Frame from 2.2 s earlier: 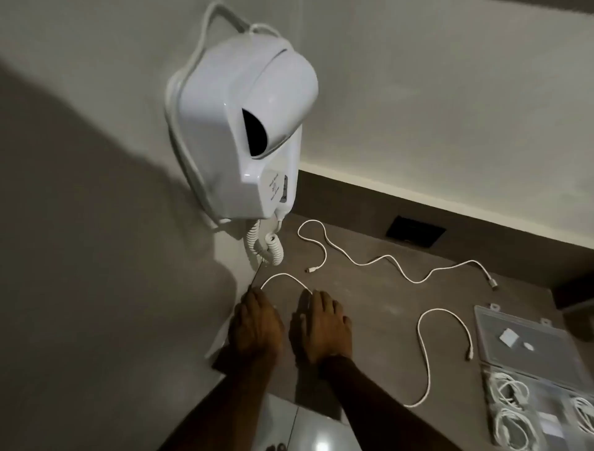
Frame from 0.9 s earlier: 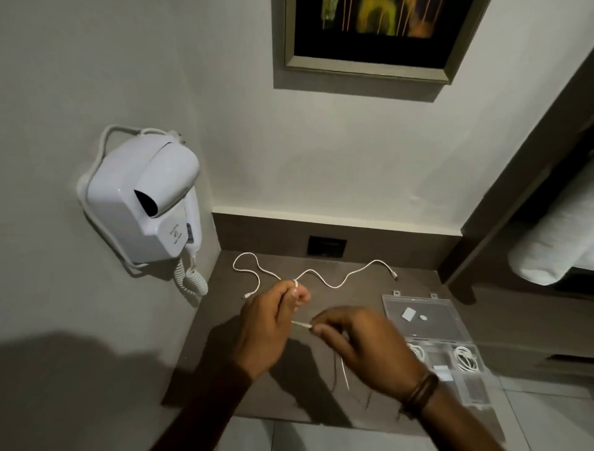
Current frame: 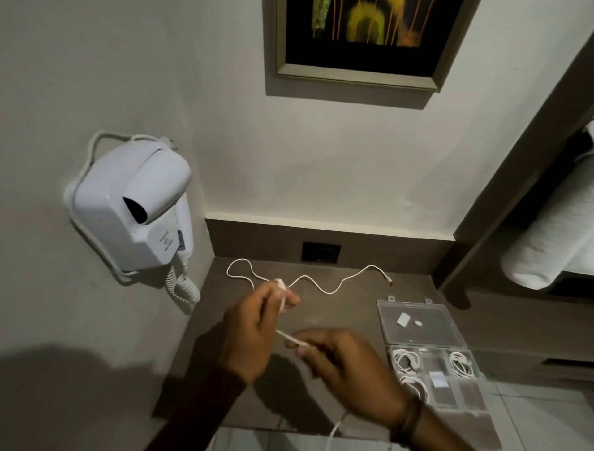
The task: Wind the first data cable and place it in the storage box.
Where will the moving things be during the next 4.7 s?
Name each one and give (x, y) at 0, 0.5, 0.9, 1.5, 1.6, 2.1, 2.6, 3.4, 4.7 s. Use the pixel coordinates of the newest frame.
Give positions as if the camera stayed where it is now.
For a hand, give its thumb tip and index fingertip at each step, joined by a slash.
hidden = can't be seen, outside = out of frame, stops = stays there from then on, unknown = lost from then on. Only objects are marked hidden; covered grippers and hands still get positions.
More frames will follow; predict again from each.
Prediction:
white data cable: (284, 325) (298, 310) (279, 306) (290, 323) (290, 323) (292, 318) (285, 334) (305, 332) (401, 388)
left hand: (280, 284)/(292, 297) (293, 302)/(300, 316) (267, 281)/(286, 297) (275, 306)/(285, 325) (273, 306)/(284, 326) (274, 304)/(293, 321) (271, 314)/(277, 330) (291, 315)/(304, 340) (403, 369)/(403, 386)
right hand: (296, 341)/(288, 347) (310, 335)/(299, 333) (297, 348)/(282, 345) (303, 314)/(289, 309) (301, 322)/(283, 312) (302, 349)/(299, 325) (307, 344)/(296, 329) (311, 332)/(300, 344) (411, 392)/(402, 390)

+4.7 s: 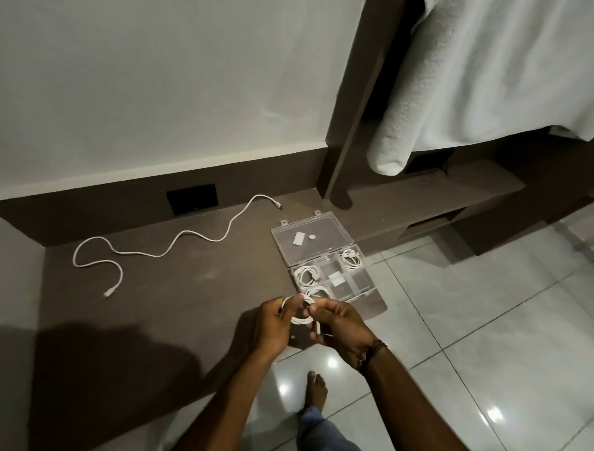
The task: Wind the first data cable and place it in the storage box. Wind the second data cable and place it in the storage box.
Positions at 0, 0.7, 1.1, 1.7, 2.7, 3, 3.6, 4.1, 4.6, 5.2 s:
white data cable: (301, 311) (342, 281) (344, 283) (340, 287) stops
white data cable: (184, 232) (184, 232) (184, 232) (184, 232) (184, 232) (184, 232) (185, 236) (166, 288) (167, 268) (140, 275)
left hand: (298, 294)/(302, 308) (340, 284)/(332, 280) (335, 280)/(335, 279) (334, 283)/(331, 285) (323, 279)/(317, 281) (324, 270)/(323, 274) (108, 287)/(109, 286) (84, 283)/(101, 294) (98, 255)/(132, 264) (82, 278)/(109, 283)
right hand: (310, 311)/(302, 312) (344, 279)/(353, 274) (342, 282)/(352, 276) (344, 286)/(345, 278) (343, 287)/(350, 272) (332, 271)/(341, 263) (121, 273)/(111, 271) (106, 261)/(112, 270) (136, 265)/(156, 281) (125, 238)/(108, 259)

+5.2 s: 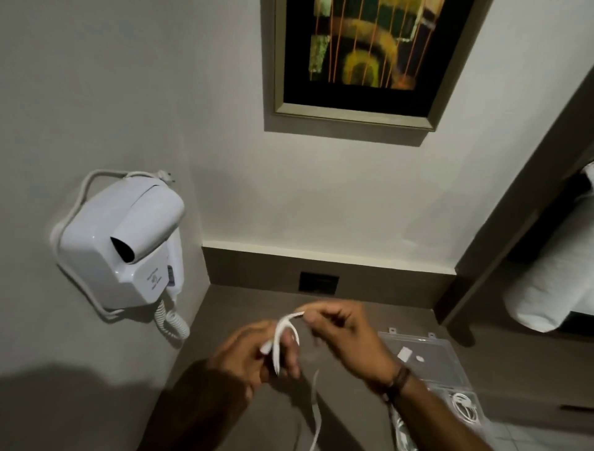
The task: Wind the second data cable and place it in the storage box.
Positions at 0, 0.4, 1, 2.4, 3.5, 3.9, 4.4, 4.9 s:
white data cable: (284, 337) (295, 355) (260, 328) (278, 376) (309, 397) (340, 408) outside (491, 450)
left hand: (282, 330)/(297, 341) (287, 342)/(306, 361) (248, 315)/(269, 317) (264, 373)/(277, 369) (308, 382)/(312, 376) (335, 407)/(338, 393) outside/(454, 448) (503, 450)/(491, 436)
right hand: (304, 311)/(293, 322) (309, 315)/(305, 319) (275, 370)/(265, 384) (271, 398)/(275, 387) (300, 390)/(311, 384) (346, 402)/(348, 400) outside (503, 450)/(505, 444)

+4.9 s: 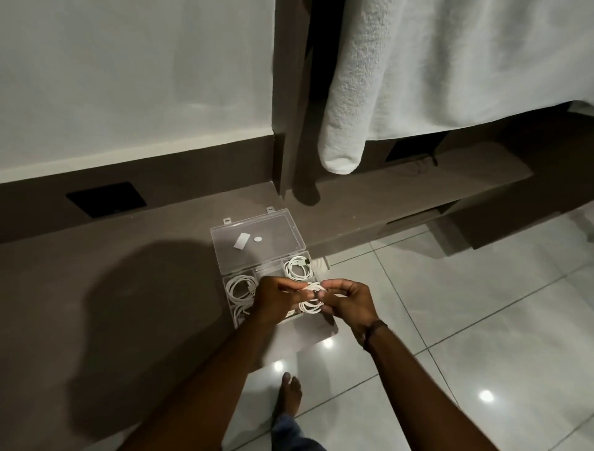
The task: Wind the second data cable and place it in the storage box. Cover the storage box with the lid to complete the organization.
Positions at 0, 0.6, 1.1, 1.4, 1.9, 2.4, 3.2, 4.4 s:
white data cable: (312, 299) (310, 296) (311, 293) (313, 292) (300, 292) stops
clear plastic storage box with hinged lid: (266, 270) (266, 270) (266, 270) (266, 270) (266, 270) (262, 262) (269, 290) (241, 228)
left hand: (316, 298)/(309, 289) (294, 288)/(296, 295) (300, 295)/(297, 289) (294, 289)/(294, 284) (251, 257)/(242, 244) (200, 228)/(213, 234) (250, 342)/(248, 319) (215, 260)/(218, 241)
right hand: (318, 297)/(321, 290) (318, 294)/(316, 294) (315, 289)/(320, 283) (314, 284)/(318, 281) (298, 258)/(302, 258) (297, 219)/(293, 218) (297, 320)/(291, 303) (260, 249)/(258, 232)

